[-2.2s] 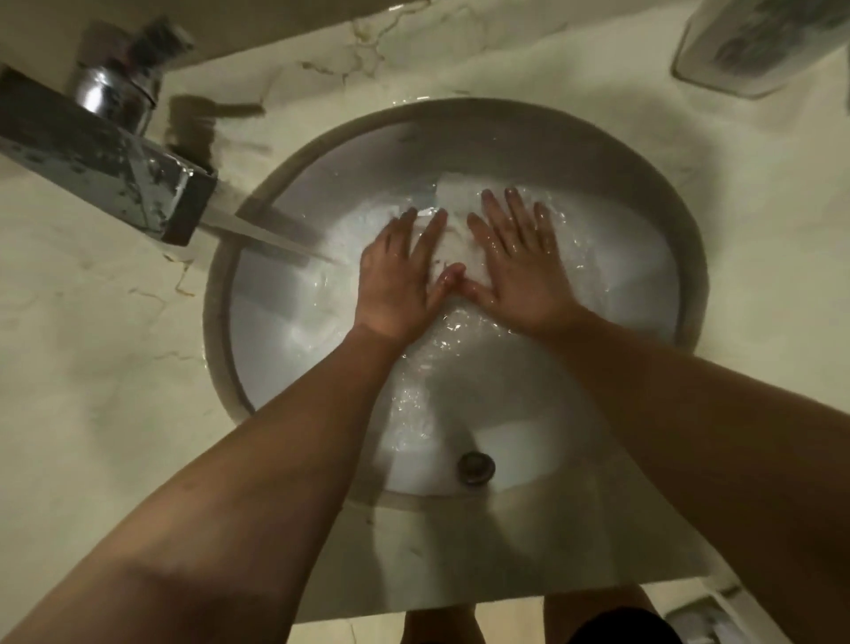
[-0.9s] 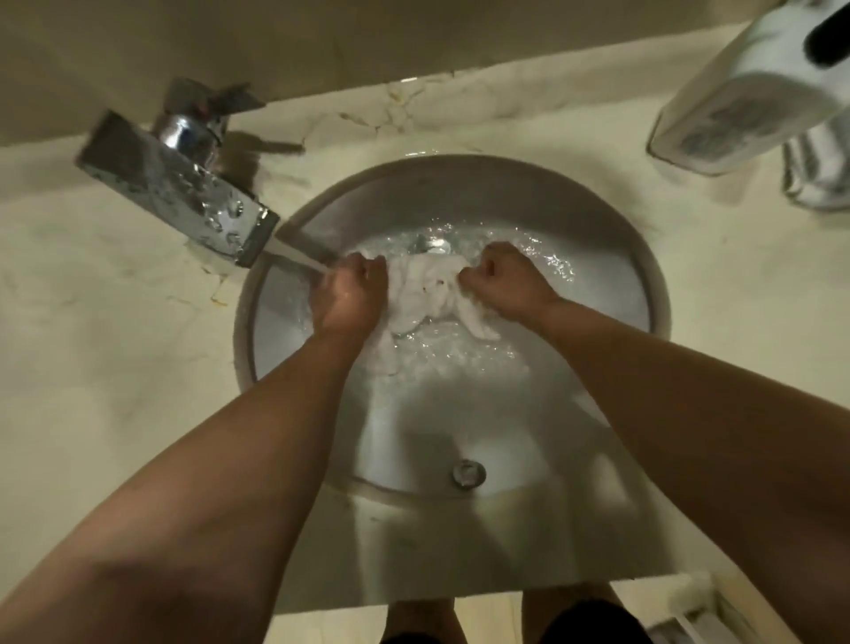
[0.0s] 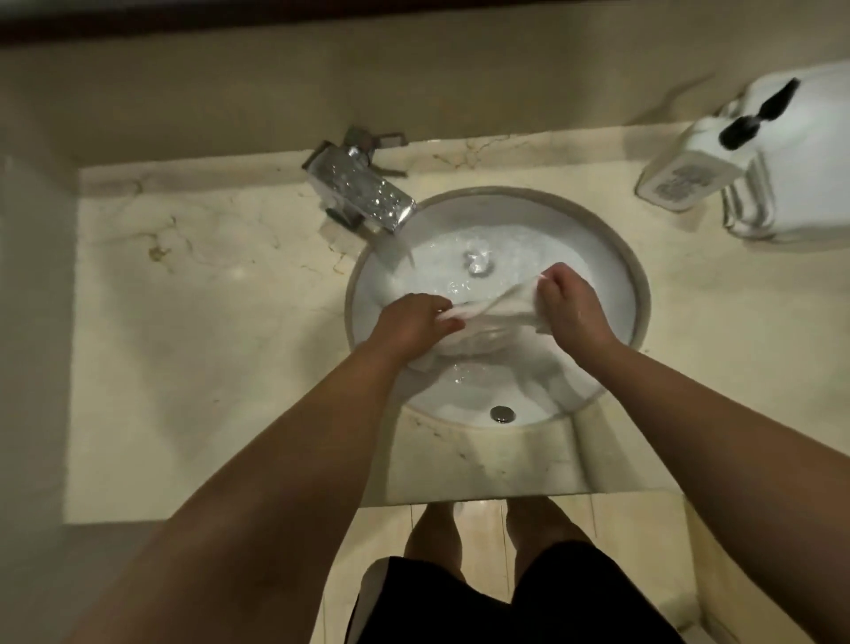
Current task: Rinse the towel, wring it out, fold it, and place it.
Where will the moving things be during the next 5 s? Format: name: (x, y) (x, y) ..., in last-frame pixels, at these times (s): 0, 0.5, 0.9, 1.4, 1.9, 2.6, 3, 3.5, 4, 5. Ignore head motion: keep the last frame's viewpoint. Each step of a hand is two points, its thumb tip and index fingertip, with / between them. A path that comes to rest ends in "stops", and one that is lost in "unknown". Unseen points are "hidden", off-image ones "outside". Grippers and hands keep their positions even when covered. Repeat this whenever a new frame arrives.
wet white towel: (489, 325) (502, 285) (554, 275) (572, 325) (524, 356) (485, 306) (476, 303) (481, 299) (478, 294) (470, 263)
left hand: (463, 319)/(450, 324) (439, 239)/(434, 255) (507, 100)/(490, 144) (450, 290)/(444, 304) (435, 308)/(436, 320) (437, 322)/(435, 305) (481, 295)/(466, 263) (467, 261)/(449, 254) (462, 246)/(444, 243) (444, 234)/(434, 245)
right hand: (547, 279)/(543, 295) (605, 220)/(599, 249) (663, 219)/(697, 247) (661, 285)/(660, 292) (608, 309)/(599, 317) (536, 327)/(541, 332) (474, 311)/(485, 273) (468, 275)/(488, 255) (476, 251)/(489, 249) (473, 242)/(484, 242)

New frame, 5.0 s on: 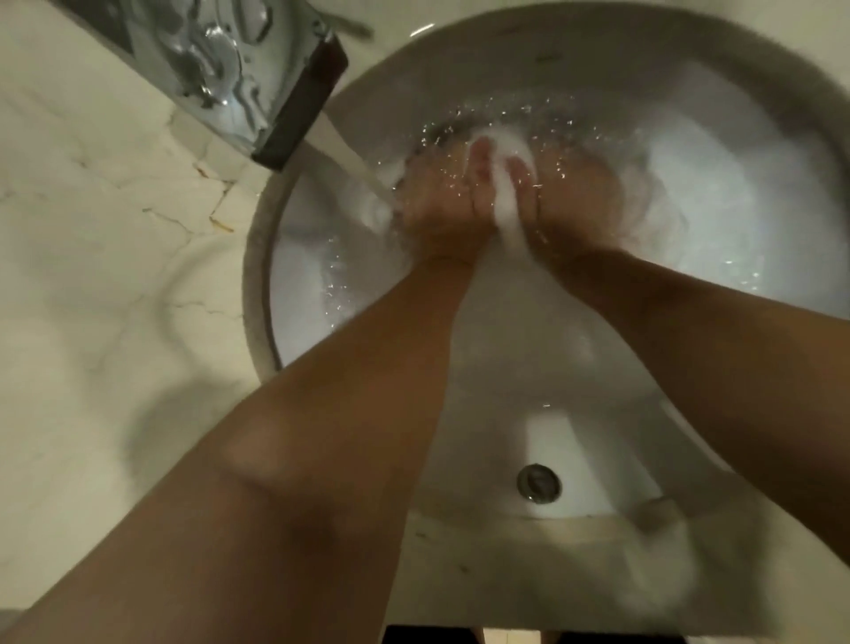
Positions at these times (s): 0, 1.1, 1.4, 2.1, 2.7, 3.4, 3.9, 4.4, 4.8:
wet white towel: (505, 193) (549, 223) (561, 184) (558, 231) (551, 216) (537, 256) (499, 240) (508, 229) (499, 226)
left hand: (461, 135)/(443, 153) (569, 239)/(526, 166) (540, 146)/(495, 157) (548, 149)/(510, 213) (554, 173)/(513, 191) (506, 210)/(476, 192) (485, 239)/(470, 190) (486, 152)/(457, 162) (469, 159)/(464, 187)
right hand: (516, 152)/(535, 150) (552, 265)/(581, 181) (557, 178)/(587, 163) (617, 190)/(603, 226) (592, 187)/(604, 191) (607, 252)/(610, 266) (499, 259)/(527, 192) (510, 168)/(544, 198) (485, 235)/(541, 209)

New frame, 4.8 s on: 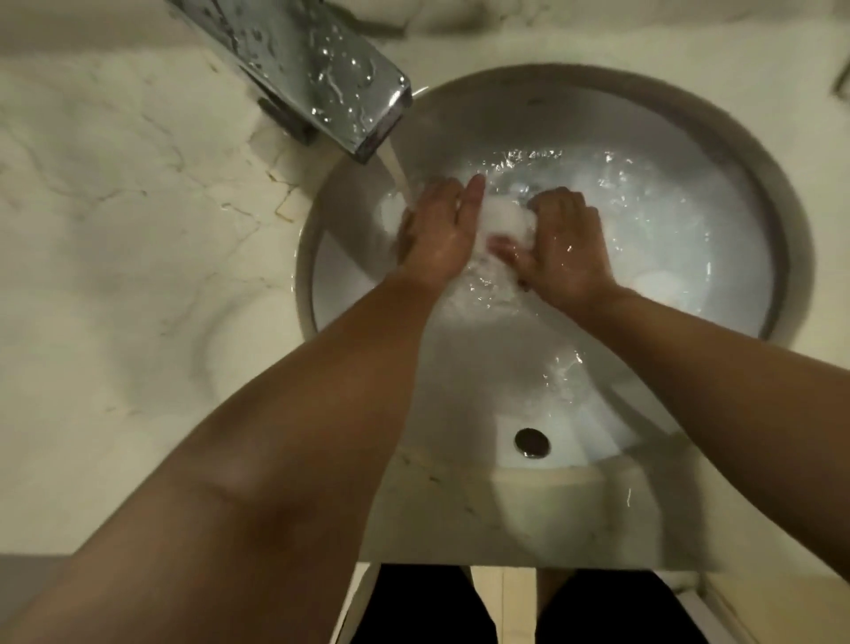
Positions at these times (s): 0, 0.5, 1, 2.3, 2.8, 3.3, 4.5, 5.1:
wet white towel: (498, 232) (508, 305) (612, 327) (680, 572) (404, 542) (351, 419) (329, 310) hidden
left hand: (474, 177)/(469, 201) (470, 263)/(463, 263) (553, 273)/(539, 287) unknown
right hand: (487, 238)/(533, 221) (545, 271)/(564, 283) (683, 269)/(680, 295) outside unknown

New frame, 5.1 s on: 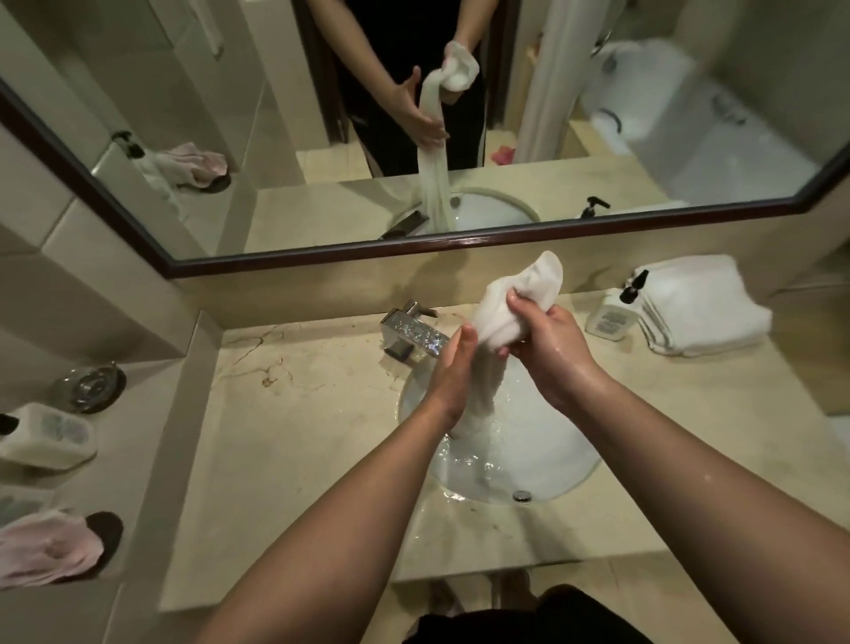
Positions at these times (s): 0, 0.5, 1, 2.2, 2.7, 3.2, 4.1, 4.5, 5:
wet white towel: (502, 319) (528, 284) (551, 363) (592, 331) (598, 317) (555, 333) (575, 310) (561, 336) (535, 355)
left hand: (483, 319)/(498, 333) (542, 403)/(514, 384) (526, 378)/(521, 356) (580, 347)/(575, 328) (605, 262)/(607, 263) (522, 281)/(527, 285) (526, 267)/(531, 274) (558, 261)/(553, 260) (526, 319)/(525, 318)
right hand: (507, 297)/(496, 304) (579, 235)/(550, 240) (616, 338)/(614, 342) (619, 305)/(585, 298) (582, 226)/(594, 279) (540, 332)/(537, 345) (569, 318)/(572, 323) (535, 326)/(529, 332) (524, 368)/(522, 361)

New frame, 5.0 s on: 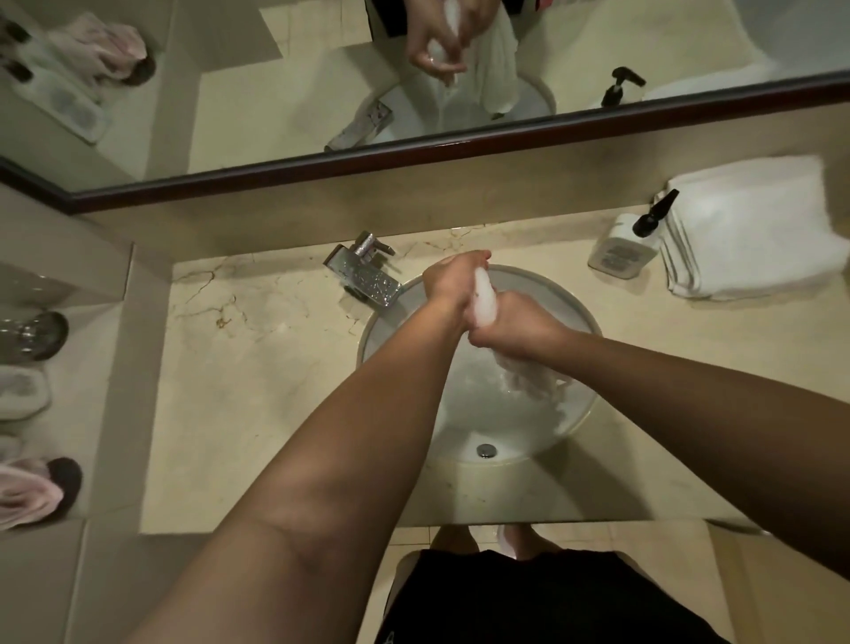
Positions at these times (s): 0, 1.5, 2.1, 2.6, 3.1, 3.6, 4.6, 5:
wet white towel: (494, 316) (497, 318) (512, 302) (513, 294) (499, 294) (502, 304) (448, 295) (472, 293)
left hand: (488, 267)/(489, 264) (472, 257)/(470, 279) (485, 250)/(525, 273) (503, 240)/(514, 252) (494, 265)/(476, 277) (451, 270)/(484, 260) (475, 285)/(472, 297) (480, 265)/(485, 274)
right hand: (476, 334)/(477, 324) (484, 336)/(487, 335) (483, 269)/(481, 278) (509, 215)/(484, 259) (499, 354)/(491, 327) (513, 340)/(480, 315) (474, 347)/(476, 325) (481, 330)/(483, 310)

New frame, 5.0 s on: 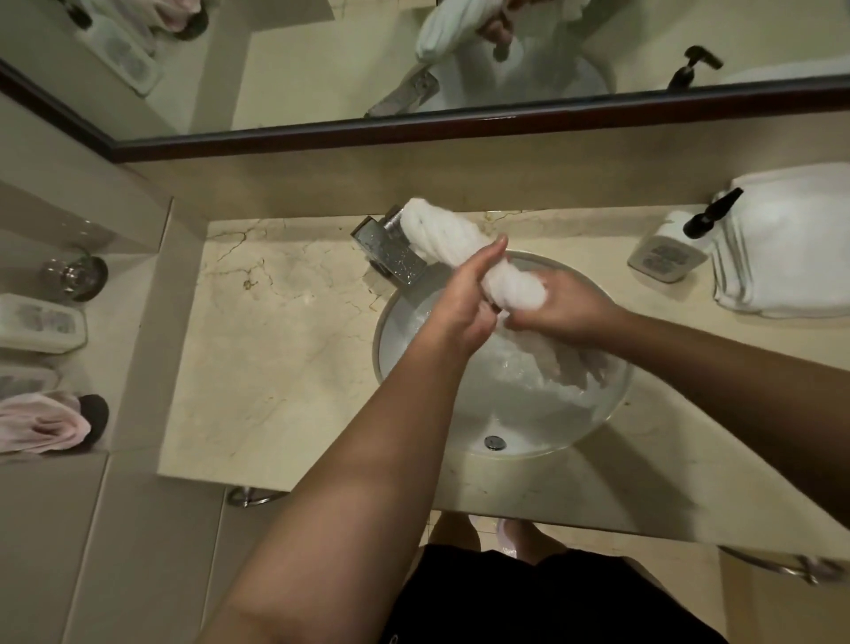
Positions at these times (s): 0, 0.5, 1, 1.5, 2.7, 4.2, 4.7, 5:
wet white towel: (498, 279) (506, 256) (510, 290) (505, 271) (477, 260) (450, 246) (499, 260) (517, 279)
left hand: (509, 250)/(514, 260) (524, 187)/(515, 193) (519, 265)/(502, 265) (531, 251)/(547, 269) (526, 273)/(522, 277) (495, 275)/(491, 273) (533, 239)/(536, 252) (493, 220)/(630, 228)
right hand: (503, 319)/(508, 298) (512, 302)/(494, 309) (499, 332)/(502, 307) (512, 312)/(525, 282) (531, 343)/(531, 308) (485, 336)/(487, 324) (524, 320)/(540, 300) (494, 314)/(477, 307)

